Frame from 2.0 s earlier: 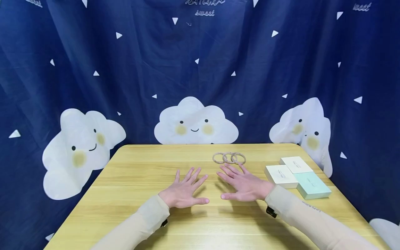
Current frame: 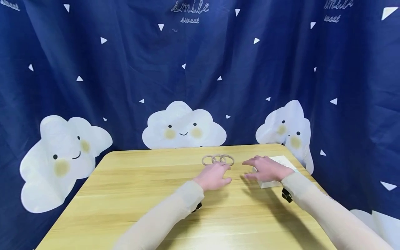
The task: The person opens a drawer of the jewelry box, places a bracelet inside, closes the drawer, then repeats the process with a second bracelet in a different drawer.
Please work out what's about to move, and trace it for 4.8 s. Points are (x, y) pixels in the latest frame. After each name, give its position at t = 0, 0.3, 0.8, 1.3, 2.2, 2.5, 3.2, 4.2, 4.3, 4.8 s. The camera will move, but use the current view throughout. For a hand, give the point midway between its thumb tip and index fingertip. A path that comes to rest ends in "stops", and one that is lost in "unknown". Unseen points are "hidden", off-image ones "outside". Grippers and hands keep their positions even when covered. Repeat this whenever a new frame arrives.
white jewelry box with sliding drawer: (267, 181) (267, 181) (267, 181) (267, 181) (273, 175) (272, 175) (270, 176) (261, 176) (260, 176) (253, 176)
left hand: (231, 174) (241, 173) (253, 171) (260, 173) (264, 176) (263, 176) (263, 176) (254, 175) (252, 175) (245, 175)
right hand: (242, 171) (247, 169) (255, 168) (260, 170) (268, 176) (269, 174) (267, 175) (259, 173) (258, 173) (251, 174)

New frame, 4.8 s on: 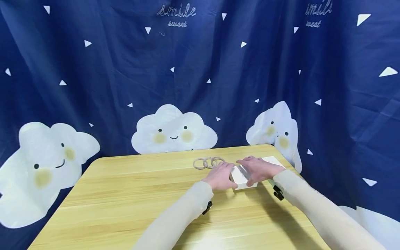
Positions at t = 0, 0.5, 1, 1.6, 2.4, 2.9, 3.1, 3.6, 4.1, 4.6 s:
white jewelry box with sliding drawer: (242, 178) (235, 178) (228, 179) (217, 181) (204, 182) (198, 184) (195, 185) (188, 185) (184, 186) (182, 186)
left hand: (236, 176) (228, 176) (221, 177) (211, 180) (197, 182) (191, 183) (188, 183) (182, 184) (178, 183) (174, 184)
right hand: (241, 174) (233, 175) (226, 177) (214, 179) (200, 180) (194, 182) (191, 183) (184, 184) (181, 184) (178, 184)

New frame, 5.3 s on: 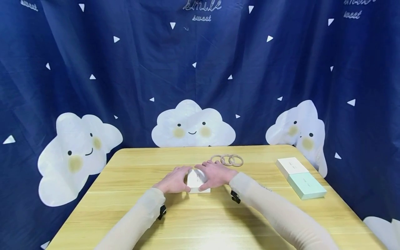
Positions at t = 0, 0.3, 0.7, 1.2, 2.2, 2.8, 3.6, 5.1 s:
left hand: (191, 179) (193, 177) (197, 167) (200, 166) stops
right hand: (195, 179) (197, 177) (204, 175) (212, 172) (213, 173) (215, 175) (212, 178) (209, 177)

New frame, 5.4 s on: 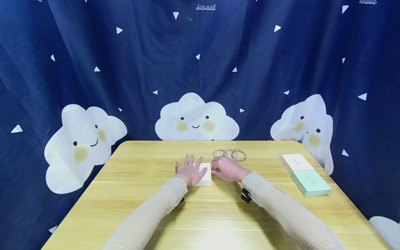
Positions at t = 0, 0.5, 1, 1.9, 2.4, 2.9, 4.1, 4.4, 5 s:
right hand: (211, 173) (210, 173) (211, 172) (214, 175) (216, 176) (216, 176) (214, 175) (215, 175) (220, 176)

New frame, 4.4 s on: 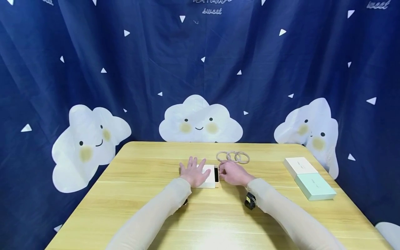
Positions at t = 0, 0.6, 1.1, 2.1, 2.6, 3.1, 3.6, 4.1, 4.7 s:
right hand: (219, 177) (223, 178) (228, 178) (229, 177) (228, 177) (229, 176) (236, 166) (237, 159) (238, 157)

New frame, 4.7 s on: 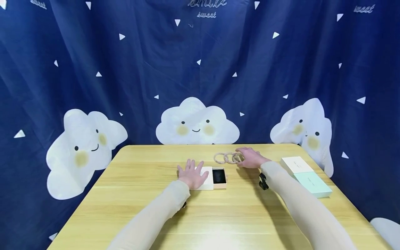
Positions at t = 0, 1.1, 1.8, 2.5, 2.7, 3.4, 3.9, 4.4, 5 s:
pale pink bangle bracelet: (239, 158) (238, 158) (239, 159) (240, 158) (241, 159) (239, 160) (235, 164) (231, 167) (227, 169)
right hand: (236, 158) (236, 157) (236, 156) (237, 155) (238, 155) (235, 158) (230, 162) (226, 164) (222, 167)

